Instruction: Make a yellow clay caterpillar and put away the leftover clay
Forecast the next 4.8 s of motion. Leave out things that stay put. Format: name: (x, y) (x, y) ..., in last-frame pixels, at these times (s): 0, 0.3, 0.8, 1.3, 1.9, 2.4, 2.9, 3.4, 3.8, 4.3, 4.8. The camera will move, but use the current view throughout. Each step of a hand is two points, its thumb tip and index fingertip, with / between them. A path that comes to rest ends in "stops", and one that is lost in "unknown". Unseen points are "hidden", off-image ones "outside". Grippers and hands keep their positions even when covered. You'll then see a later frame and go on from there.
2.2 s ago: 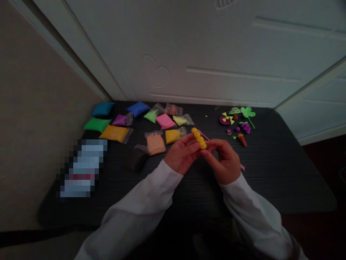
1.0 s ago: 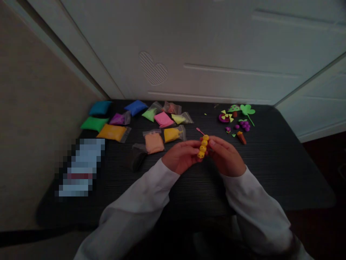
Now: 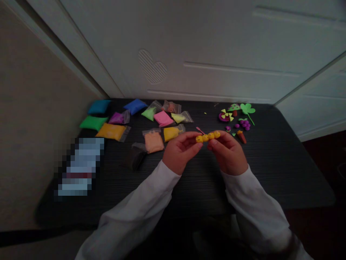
left hand: (203, 146)/(203, 136) (204, 145)/(203, 135) (203, 145)/(204, 134) (204, 145)/(205, 135) (202, 143)/(203, 134) (203, 143)/(204, 135) (201, 142)/(202, 134) (201, 142)/(201, 134) (199, 142)/(198, 131) (193, 137)/(196, 133) (195, 139)/(197, 136)
right hand: (211, 142)/(214, 134) (210, 143)/(214, 134) (206, 145)/(209, 134) (206, 145)/(209, 137) (211, 142)/(213, 133) (210, 142)/(212, 134) (215, 140)/(215, 132) (214, 139)/(216, 131) (206, 143)/(206, 139) (205, 146)/(205, 140) (203, 147)/(203, 142)

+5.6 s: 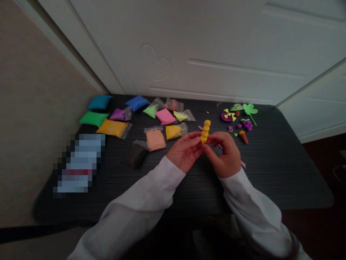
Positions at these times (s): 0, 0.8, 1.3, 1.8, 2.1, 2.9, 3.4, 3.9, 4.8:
yellow clay caterpillar: (205, 132) (207, 131) (204, 132) (198, 130) (198, 130) (202, 133) (203, 136) (206, 136) (262, 134)
left hand: (199, 139)/(201, 134) (196, 136)/(202, 134) (199, 137)/(203, 131) (194, 134)/(196, 128) (194, 134)/(195, 128) (199, 139)/(199, 132) (201, 141)/(201, 135) (200, 139)/(201, 135) (194, 136)/(200, 134)
right hand: (205, 146)/(207, 138) (207, 145)/(209, 138) (204, 146)/(206, 139) (206, 144)/(207, 136) (207, 144)/(207, 135) (199, 149)/(205, 137) (203, 146)/(207, 139) (205, 144)/(208, 138) (259, 140)/(263, 139)

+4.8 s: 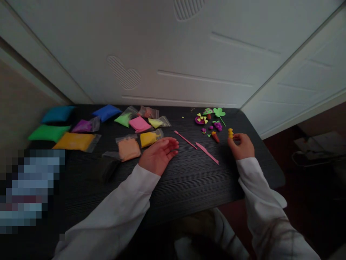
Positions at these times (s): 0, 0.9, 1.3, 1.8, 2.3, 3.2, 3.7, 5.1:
yellow clay caterpillar: (230, 134) (222, 138) (222, 138) (231, 130) (227, 130) (230, 132) (200, 136) (174, 136)
left hand: (168, 141)/(173, 139) (166, 142)/(173, 140) (166, 141)/(172, 140) (167, 141)/(173, 139) (166, 141)/(173, 139) (166, 141)/(173, 139) (175, 145)/(178, 141) (164, 137)/(169, 133)
right hand: (229, 139)/(232, 138) (222, 141)/(225, 141) (223, 143)/(226, 141) (232, 135)/(234, 133) (228, 135)/(230, 133) (230, 137)/(232, 136) (201, 147)/(204, 142) (177, 151)/(180, 142)

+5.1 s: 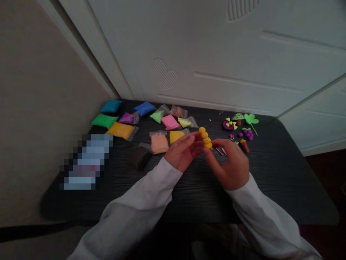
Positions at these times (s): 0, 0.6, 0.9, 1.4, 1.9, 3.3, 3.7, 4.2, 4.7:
yellow clay caterpillar: (205, 138) (201, 139) (205, 146) (211, 151) (214, 152) (215, 146) stops
left hand: (196, 138)/(201, 134) (199, 143)/(204, 140) (202, 148)/(207, 146) (207, 154)/(213, 149) (207, 152)/(209, 151) (207, 156)/(208, 145) (208, 154)/(208, 142) (206, 156)/(207, 145) (206, 158)/(207, 146)
right hand: (207, 153)/(210, 145) (207, 155)/(208, 146) (215, 150)/(209, 142) (212, 159)/(207, 147) (214, 159)/(211, 150) (211, 152)/(211, 142) stops

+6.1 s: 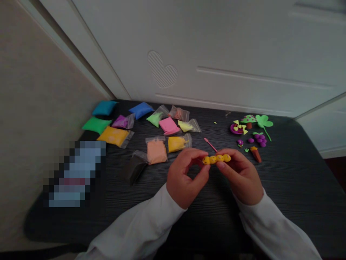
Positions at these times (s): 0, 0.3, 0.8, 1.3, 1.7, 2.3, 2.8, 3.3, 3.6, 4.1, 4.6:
yellow clay caterpillar: (217, 159) (215, 159) (216, 158) (216, 157) (215, 157) (210, 152) (205, 151) (207, 155) (226, 144) (305, 135) (296, 135)
left hand: (208, 169)/(209, 156) (208, 167)/(209, 156) (207, 167)/(208, 154) (200, 155)/(207, 152) (206, 158)/(213, 159) (207, 156)/(214, 155) (208, 161)/(210, 150) (209, 162)/(210, 152) (201, 156)/(205, 149) (194, 151)/(200, 147) (190, 150)/(197, 145)
right hand: (217, 165)/(220, 154) (217, 164)/(219, 154) (216, 164)/(219, 153) (219, 163)/(220, 152) (220, 165)/(219, 153) (220, 161)/(222, 143) (211, 172)/(216, 154) (212, 169)/(213, 158) (227, 157)/(231, 149) (292, 144)/(300, 142) (289, 143)/(295, 141)

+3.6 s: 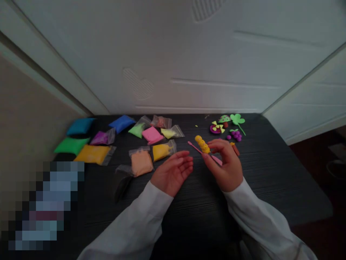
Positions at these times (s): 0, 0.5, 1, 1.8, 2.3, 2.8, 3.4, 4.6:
yellow clay caterpillar: (202, 144) (264, 127) (261, 128) (249, 135) (247, 139) (247, 140) (246, 140) (248, 143)
left hand: (184, 160)/(187, 153) (177, 156)/(183, 151) (174, 155)/(180, 150) (175, 155)/(181, 151) (176, 155)/(182, 152) (188, 163)/(193, 164) (188, 164)/(194, 162) (186, 162)/(192, 161)
right hand: (206, 157)/(208, 149) (258, 136)/(264, 133) (258, 135)/(262, 133) (249, 139)/(252, 139) (246, 145)/(250, 144) (242, 159)/(245, 164) (246, 146)/(248, 145) (250, 149)/(250, 148)

